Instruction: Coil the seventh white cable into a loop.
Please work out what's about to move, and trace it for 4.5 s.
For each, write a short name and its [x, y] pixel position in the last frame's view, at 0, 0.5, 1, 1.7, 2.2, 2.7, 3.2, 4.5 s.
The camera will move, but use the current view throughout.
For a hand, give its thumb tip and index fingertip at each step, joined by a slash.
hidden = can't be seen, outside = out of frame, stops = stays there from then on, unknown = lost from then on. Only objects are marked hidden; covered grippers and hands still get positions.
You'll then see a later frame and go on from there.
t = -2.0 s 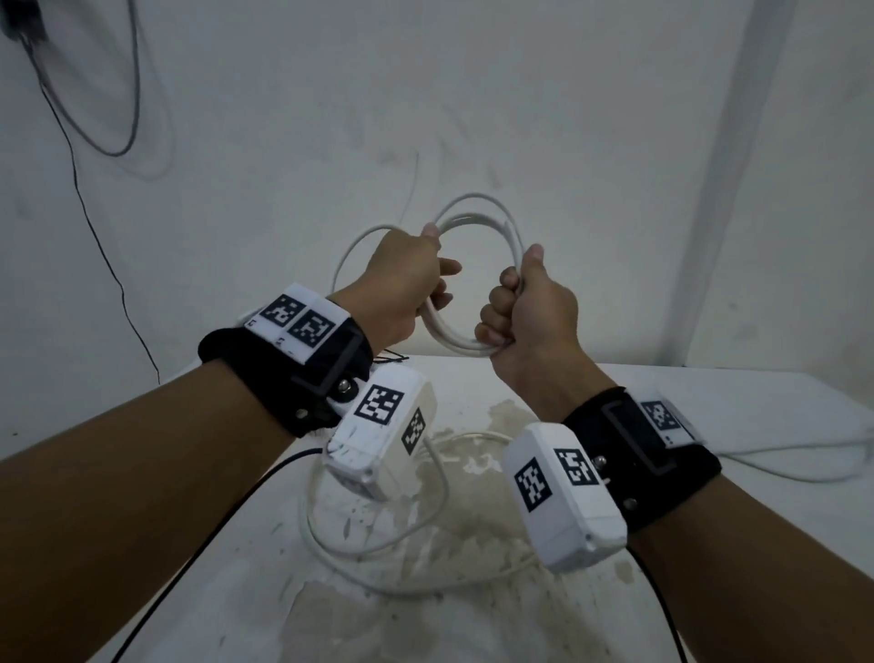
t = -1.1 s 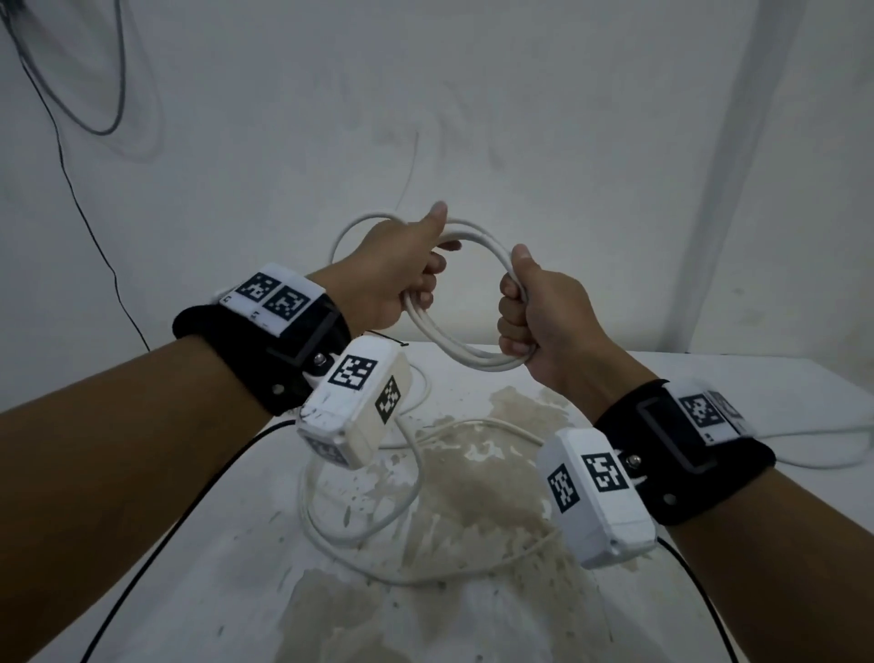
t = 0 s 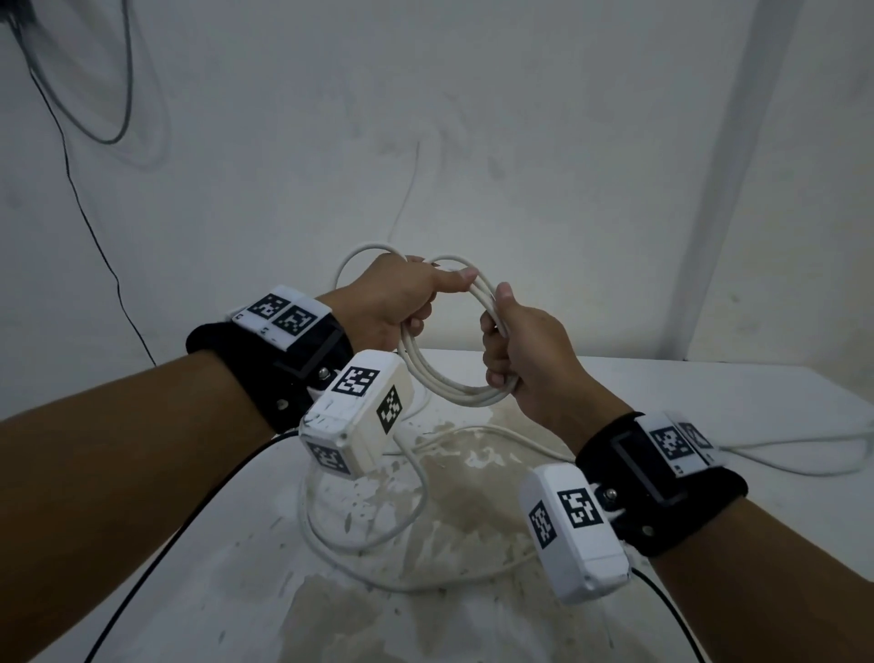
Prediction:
white cable: [459, 332] [462, 344] [462, 345] [547, 344] [488, 344] [499, 324] [507, 329] [491, 299]
left hand: [479, 277]/[453, 280] [444, 276]/[462, 299] [462, 266]/[468, 289] [366, 269]/[365, 269] [465, 391]/[448, 384] [452, 324]/[452, 337] [467, 300]/[470, 322] [436, 250]/[451, 249]
right hand: [502, 284]/[486, 327] [511, 303]/[492, 332] [489, 286]/[496, 323] [585, 296]/[578, 334] [491, 269]/[475, 304] [521, 292]/[535, 308] [522, 286]/[546, 311] [545, 254]/[530, 301]

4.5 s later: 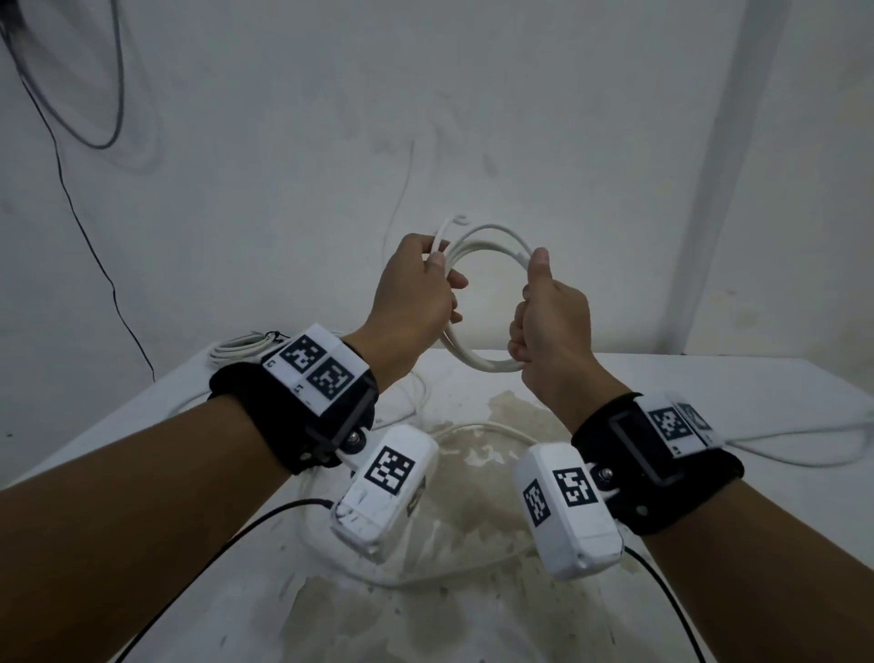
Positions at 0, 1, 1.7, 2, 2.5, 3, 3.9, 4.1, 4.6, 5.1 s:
white cable: [488, 297] [443, 340] [439, 326] [431, 333] [429, 324] [436, 281] [430, 289] [464, 257] [508, 256] [479, 281]
left hand: [432, 248]/[447, 247] [488, 265]/[465, 296] [473, 230]/[461, 284] [466, 229]/[474, 272] [465, 231]/[439, 274] [440, 178]/[443, 224] [457, 205]/[453, 234] [432, 208]/[411, 227] [425, 291]/[440, 276] [421, 227]/[445, 234]
right hand: [541, 250]/[527, 298] [500, 256]/[482, 311] [499, 251]/[479, 292] [495, 257]/[481, 295] [514, 199]/[509, 227] [483, 210]/[461, 252] [466, 204]/[472, 261] [523, 191]/[512, 238] [587, 205]/[563, 250] [541, 244]/[524, 291]

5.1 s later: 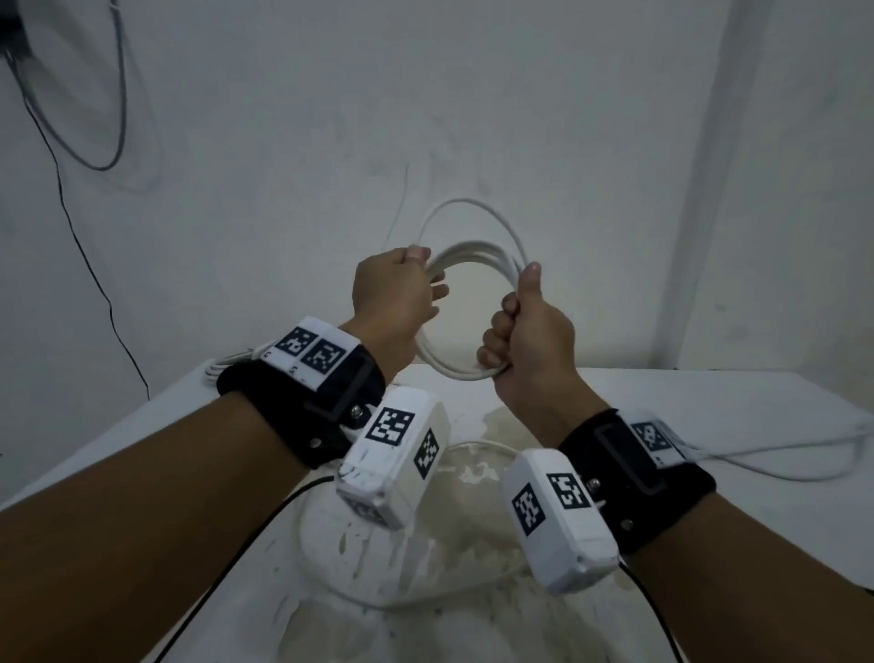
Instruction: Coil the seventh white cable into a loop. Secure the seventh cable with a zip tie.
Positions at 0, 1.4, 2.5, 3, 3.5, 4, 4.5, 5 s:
white cable: [471, 301] [435, 336] [474, 370] [528, 409] [671, 464] [635, 460] [593, 438] [423, 388]
black zip tie: hidden hidden hidden outside outside outside [626, 448] [423, 333]
left hand: [414, 249]/[437, 255] [458, 259]/[466, 275] [481, 288]/[476, 307] [555, 326]/[534, 340] [706, 375]/[679, 391] [667, 370]/[643, 389] [615, 355]/[595, 373] [427, 324]/[415, 339]
right hand: [531, 265]/[514, 311] [507, 286]/[502, 290] [506, 285]/[506, 339] [571, 321]/[554, 372] [873, 498]/outside outside [690, 384]/[690, 384] [428, 315]/[428, 317]

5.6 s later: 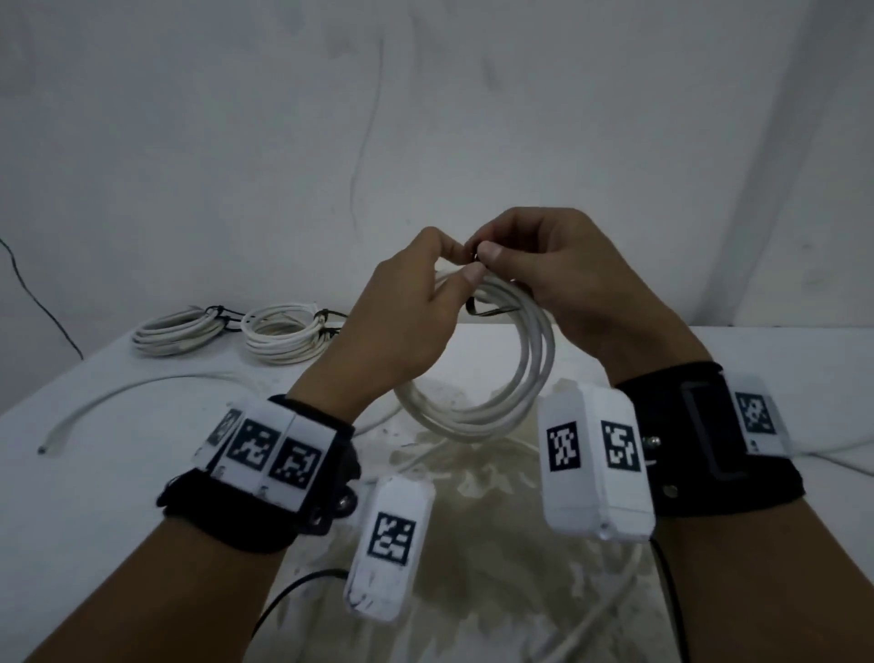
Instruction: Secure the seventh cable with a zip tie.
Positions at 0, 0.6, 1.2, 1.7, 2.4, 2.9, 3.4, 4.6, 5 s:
white cable: [475, 355] [458, 355] [410, 332] [436, 340] [436, 335] [434, 346] [430, 348] [410, 358] [420, 357]
black zip tie: [474, 294] [474, 255] [417, 252] [448, 272] [445, 272] [449, 279] [450, 283] [435, 294] [448, 291]
left hand: [479, 259]/[470, 267] [455, 252]/[461, 284] [398, 222]/[400, 250] [426, 229]/[439, 251] [415, 226]/[431, 256] [422, 238]/[435, 269] [429, 245]/[442, 272] [426, 255]/[438, 281] [436, 254]/[450, 280]
right hand: [482, 253]/[472, 254] [465, 250]/[456, 259] [413, 259]/[402, 248] [471, 198]/[459, 236] [451, 216]/[439, 228] [458, 246]/[449, 248] [460, 252]/[452, 257] [432, 263]/[432, 253] [441, 250]/[447, 257]

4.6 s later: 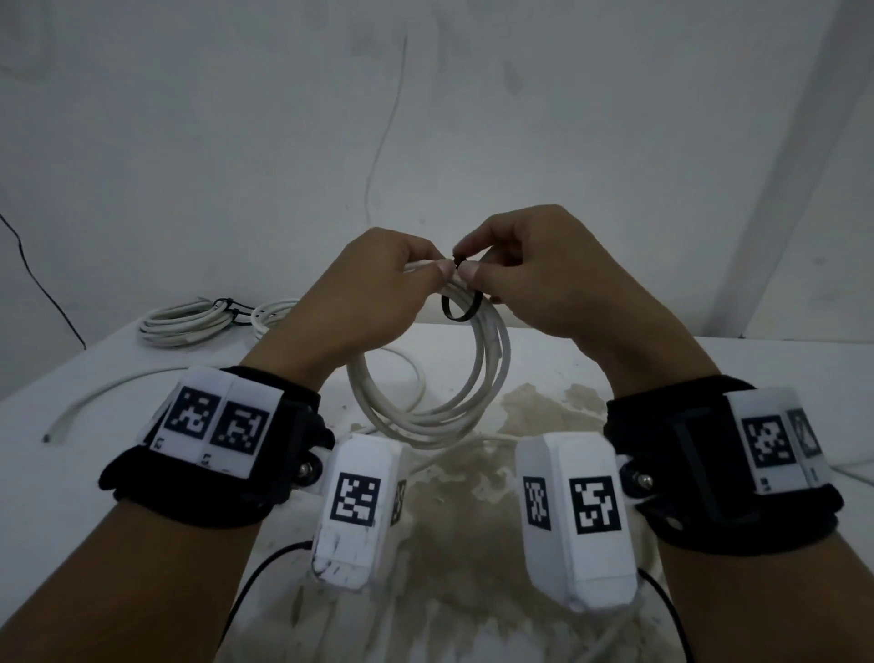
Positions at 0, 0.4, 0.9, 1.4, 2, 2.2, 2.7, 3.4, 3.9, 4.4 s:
white cable: [429, 358] [440, 357] [485, 366] [492, 358] [483, 363] [478, 357] [481, 361] [484, 363] [484, 370] [466, 358]
black zip tie: [462, 293] [475, 290] [532, 271] [508, 219] [489, 226] [491, 220] [505, 223] [504, 231] [508, 245] [498, 237]
left hand: [450, 254]/[460, 281] [461, 253]/[474, 280] [511, 277]/[523, 296] [477, 248]/[495, 276] [461, 255]/[471, 275] [463, 243]/[471, 270] [477, 242]/[477, 271] [479, 254]/[490, 269] [484, 269]/[497, 296] [472, 263]/[484, 290]
right hand: [456, 262]/[455, 253] [466, 249]/[472, 256] [538, 206]/[531, 224] [504, 202]/[516, 220] [471, 235]/[489, 224] [477, 226]/[486, 243] [492, 220]/[507, 244] [496, 233]/[504, 248] [495, 244]/[507, 262] [488, 237]/[500, 257]

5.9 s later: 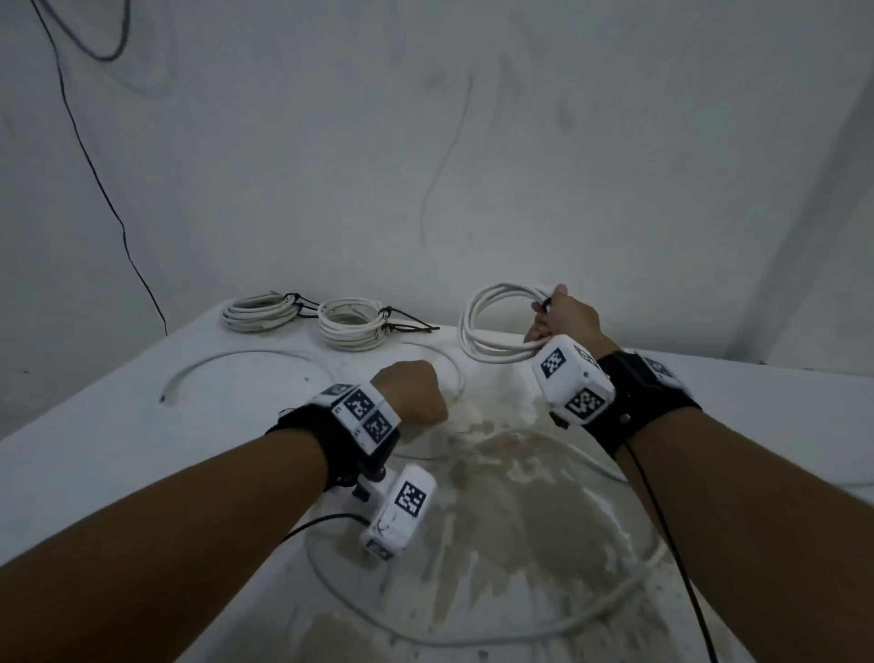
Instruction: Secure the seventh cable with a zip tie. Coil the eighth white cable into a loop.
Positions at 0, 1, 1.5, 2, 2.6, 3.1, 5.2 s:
white cable: [503, 323] [423, 347] [440, 357] [440, 357] [440, 357] [440, 357] hidden
black zip tie: [546, 303] [519, 347] [504, 372] [504, 372] [504, 372] [504, 372] hidden
white cable: [505, 637] [408, 460] [407, 490] [405, 549] [479, 433] [531, 513] [557, 427]
left hand: [445, 408]/[424, 405] [367, 391]/[364, 404] unknown
right hand: [556, 285]/[532, 308] [440, 356]/[459, 371] [452, 649]/[437, 638] [370, 490]/[348, 519] [485, 406]/[488, 388] [684, 411]/[664, 410] [526, 294]/[501, 298]

